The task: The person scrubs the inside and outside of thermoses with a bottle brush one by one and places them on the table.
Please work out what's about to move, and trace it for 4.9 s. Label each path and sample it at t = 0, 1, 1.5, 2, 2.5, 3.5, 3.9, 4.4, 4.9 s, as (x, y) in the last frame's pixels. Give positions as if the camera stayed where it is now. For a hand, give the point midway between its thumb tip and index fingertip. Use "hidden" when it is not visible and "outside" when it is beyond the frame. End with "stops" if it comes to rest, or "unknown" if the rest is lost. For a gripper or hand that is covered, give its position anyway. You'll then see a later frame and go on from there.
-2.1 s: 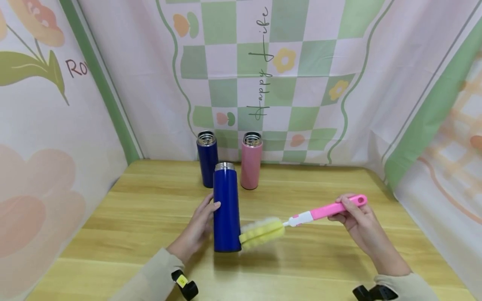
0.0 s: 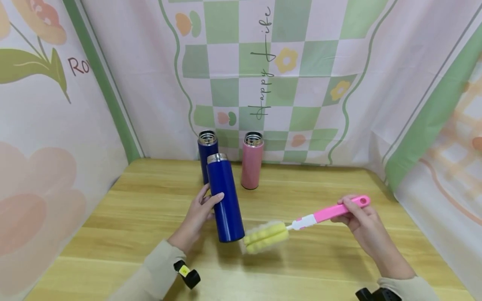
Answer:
blue thermos: (225, 199) (227, 193) (225, 197) (226, 197) (228, 198) (233, 196) (237, 197) (244, 195) (263, 186)
bottle brush with pink handle and yellow sponge head: (307, 222) (282, 224) (290, 223) (293, 225) (287, 228) (291, 223) (300, 225) (305, 225) (307, 225)
left hand: (228, 187) (229, 183) (228, 185) (228, 186) (231, 186) (235, 185) (239, 185) (249, 185) (270, 178)
right hand: (352, 204) (324, 208) (333, 207) (336, 209) (330, 211) (333, 208) (342, 207) (347, 207) (349, 207)

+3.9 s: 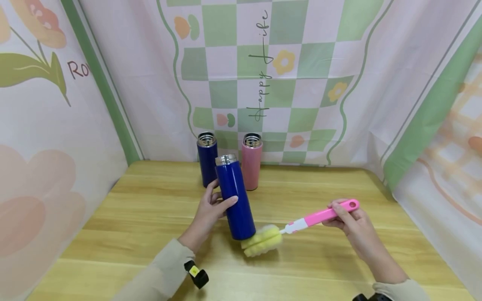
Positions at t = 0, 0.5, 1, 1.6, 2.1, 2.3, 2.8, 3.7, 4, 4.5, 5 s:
blue thermos: (236, 198) (243, 195) (261, 187) (278, 176) (282, 170) (282, 170) (287, 167) stops
bottle brush with pink handle and yellow sponge head: (299, 225) (304, 225) (306, 225) (315, 224) (332, 221) (340, 219) (343, 218) (352, 199) (352, 195) (351, 200) (349, 215)
left hand: (238, 186) (248, 186) (269, 178) (285, 169) (290, 165) (290, 165) (295, 163) (294, 162) (292, 167) (287, 172) (277, 182)
right hand: (340, 207) (345, 207) (347, 207) (358, 206) (377, 206) (388, 207) (393, 206) (391, 204) (386, 206) (382, 214) (377, 238)

